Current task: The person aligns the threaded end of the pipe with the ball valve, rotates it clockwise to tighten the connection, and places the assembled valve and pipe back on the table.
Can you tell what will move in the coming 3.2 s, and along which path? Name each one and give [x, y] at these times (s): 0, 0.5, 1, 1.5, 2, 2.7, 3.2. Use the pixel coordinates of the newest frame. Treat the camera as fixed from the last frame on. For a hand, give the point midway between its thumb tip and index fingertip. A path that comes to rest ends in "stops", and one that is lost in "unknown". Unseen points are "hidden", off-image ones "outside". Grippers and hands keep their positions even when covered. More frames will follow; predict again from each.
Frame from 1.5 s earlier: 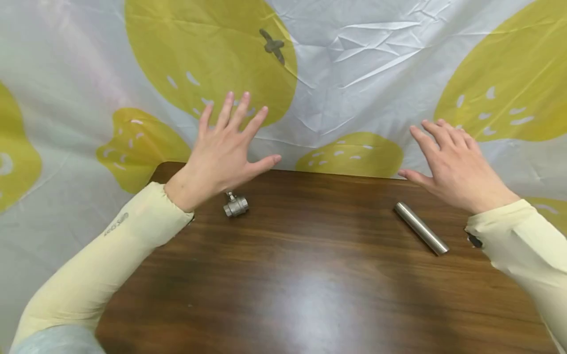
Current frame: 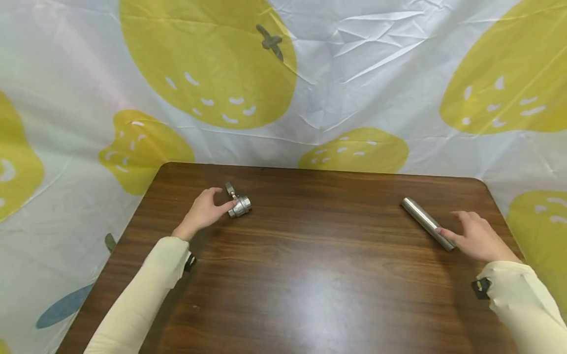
steel ball valve with lever handle: [240, 206] [239, 205] [239, 204] [238, 204] [234, 199] [234, 194] [233, 191]
threaded steel pipe: [429, 223] [429, 222] [429, 222] [427, 215] [428, 208] [428, 197] [424, 192]
left hand: [235, 194] [242, 206] [247, 207] [247, 206] [245, 198] [243, 192] [241, 190]
right hand: [437, 218] [433, 235] [435, 233] [433, 223] [435, 215] [432, 206] [430, 202]

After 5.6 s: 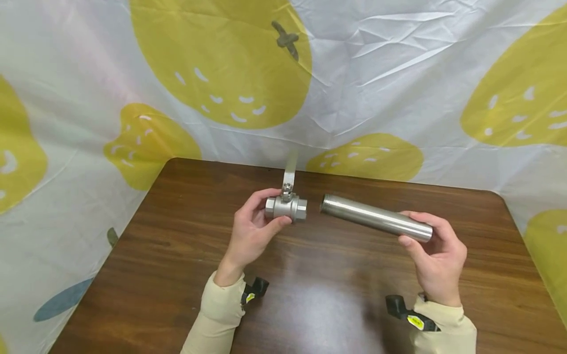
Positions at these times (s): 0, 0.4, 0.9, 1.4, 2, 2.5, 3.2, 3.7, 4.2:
threaded steel pipe: [377, 218] [364, 224] [360, 225] [357, 226] [354, 228] [348, 221] stops
right hand: [400, 221] [388, 226] [384, 227] [382, 229] [379, 225] stops

